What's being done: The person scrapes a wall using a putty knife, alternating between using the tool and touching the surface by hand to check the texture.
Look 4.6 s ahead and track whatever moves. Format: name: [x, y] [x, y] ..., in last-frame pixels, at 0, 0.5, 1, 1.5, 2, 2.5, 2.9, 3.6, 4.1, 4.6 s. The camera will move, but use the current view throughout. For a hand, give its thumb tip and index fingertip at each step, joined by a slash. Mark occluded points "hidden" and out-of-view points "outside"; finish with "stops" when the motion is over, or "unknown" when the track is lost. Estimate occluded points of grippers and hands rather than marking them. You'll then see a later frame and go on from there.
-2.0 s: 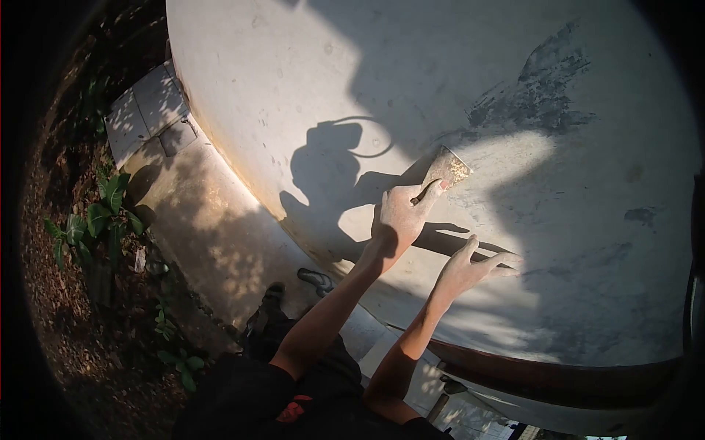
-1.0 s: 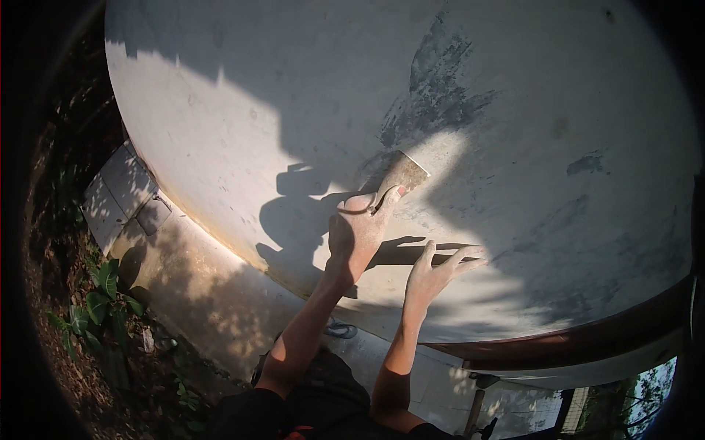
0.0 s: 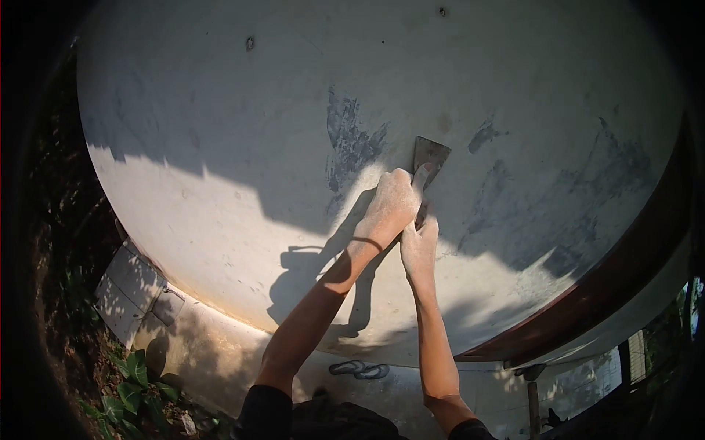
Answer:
metal putty knife: [425, 172] [454, 193] [443, 194] [442, 174] [439, 173] [428, 188] [439, 180] [437, 180] [433, 185] [416, 200]
left hand: [428, 171]/[406, 199] [394, 112]/[401, 76] [382, 113]/[398, 79] stops
right hand: [406, 209]/[411, 197] [444, 222]/[448, 217] [435, 218]/[438, 219] [427, 200]/[433, 203] [425, 202]/[431, 189] [419, 211]/[426, 192] [424, 208]/[431, 193] [422, 214]/[429, 193] [418, 215]/[425, 193] [405, 223]/[414, 197]

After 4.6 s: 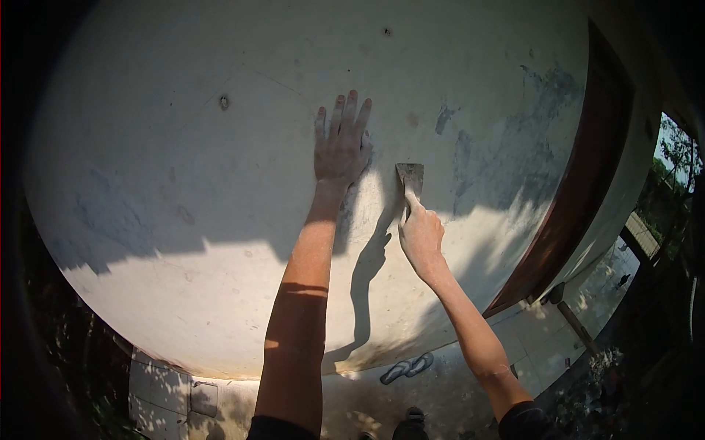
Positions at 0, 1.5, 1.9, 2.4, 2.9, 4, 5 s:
metal putty knife: [412, 188] [412, 178] [419, 178] [420, 164] [412, 182] [408, 187] [418, 190]
right hand: [413, 209]/[409, 187] [412, 204]/[409, 181] [417, 205]/[413, 183] [419, 199]/[417, 177] [413, 208]/[410, 187] [412, 212]/[407, 190] [415, 206]/[419, 199]

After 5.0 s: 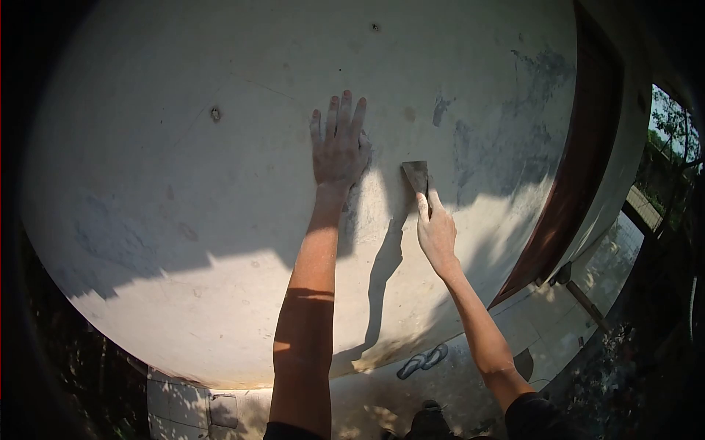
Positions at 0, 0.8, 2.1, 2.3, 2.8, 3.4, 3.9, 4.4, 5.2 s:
metal putty knife: [420, 185] [424, 180] [428, 176] [438, 147] [461, 193] [437, 214] [433, 229] [437, 221] [446, 212]
right hand: [419, 201]/[421, 193] [422, 180]/[416, 205] [426, 170]/[426, 199] [433, 151]/[427, 179] [455, 209]/[460, 204] [439, 229]/[449, 213] [433, 232]/[425, 252] [435, 224]/[433, 251] [447, 212]/[451, 241]

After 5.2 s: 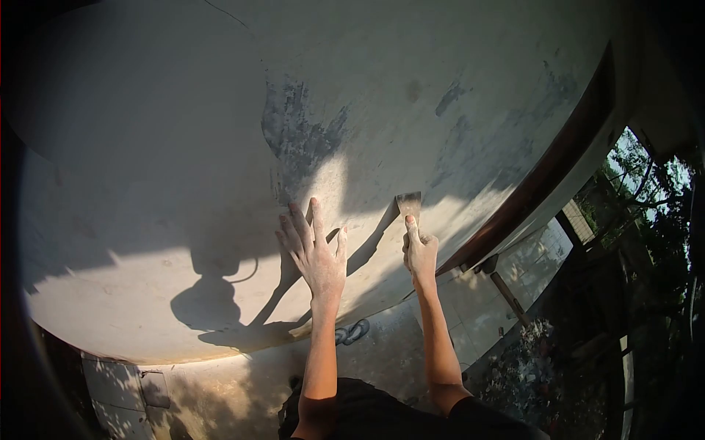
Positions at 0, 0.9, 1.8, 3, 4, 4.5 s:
metal putty knife: [410, 213] [423, 192] [410, 208] [392, 180] [369, 208] [350, 219]
right hand: [412, 215]/[410, 248] [421, 199]/[419, 234] [408, 212]/[406, 245] [395, 193]/[384, 225] [403, 225]/[426, 196] [401, 223]/[426, 195]

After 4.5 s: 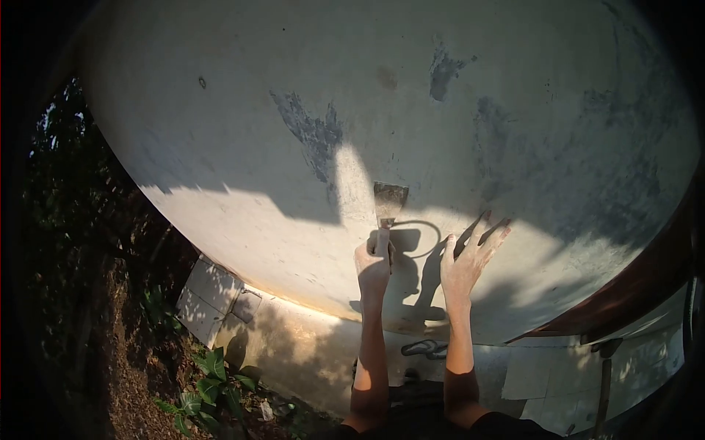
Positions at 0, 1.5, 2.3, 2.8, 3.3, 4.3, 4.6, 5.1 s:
metal putty knife: [387, 210] [426, 218] [420, 217] [421, 215] [420, 215] [420, 225] [428, 202] [430, 189]
left hand: [384, 227]/[390, 254] [414, 263]/[408, 258] [422, 236]/[420, 237] [418, 246]/[414, 244] [420, 239]/[420, 240] [418, 254]/[415, 238] [425, 237]/[417, 230] [431, 239]/[420, 229]
right hand: [454, 236]/[488, 211] [475, 236]/[518, 221] [459, 241]/[488, 211] stops

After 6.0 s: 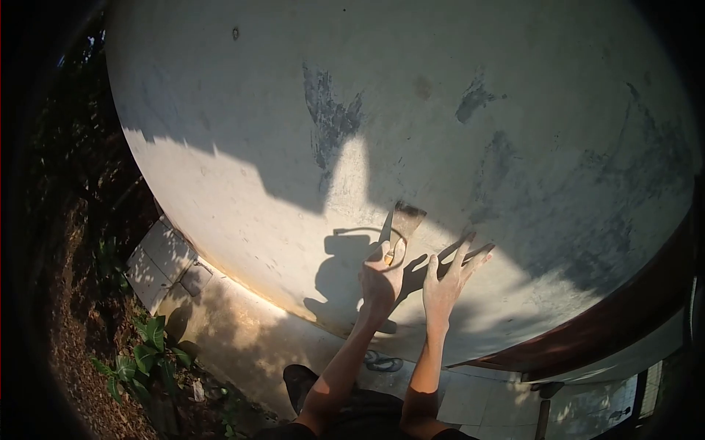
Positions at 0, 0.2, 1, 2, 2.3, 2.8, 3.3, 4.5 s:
metal putty knife: [401, 230] [402, 223] [392, 230] [398, 212] [381, 233] [390, 227] [386, 227] [394, 230]
left hand: [386, 261]/[384, 252] [392, 258]/[388, 248] [382, 260]/[374, 253] [387, 245]/[386, 239] [378, 257]/[374, 248] [385, 249]/[380, 245] [384, 249]/[379, 251] [393, 245]/[383, 258]

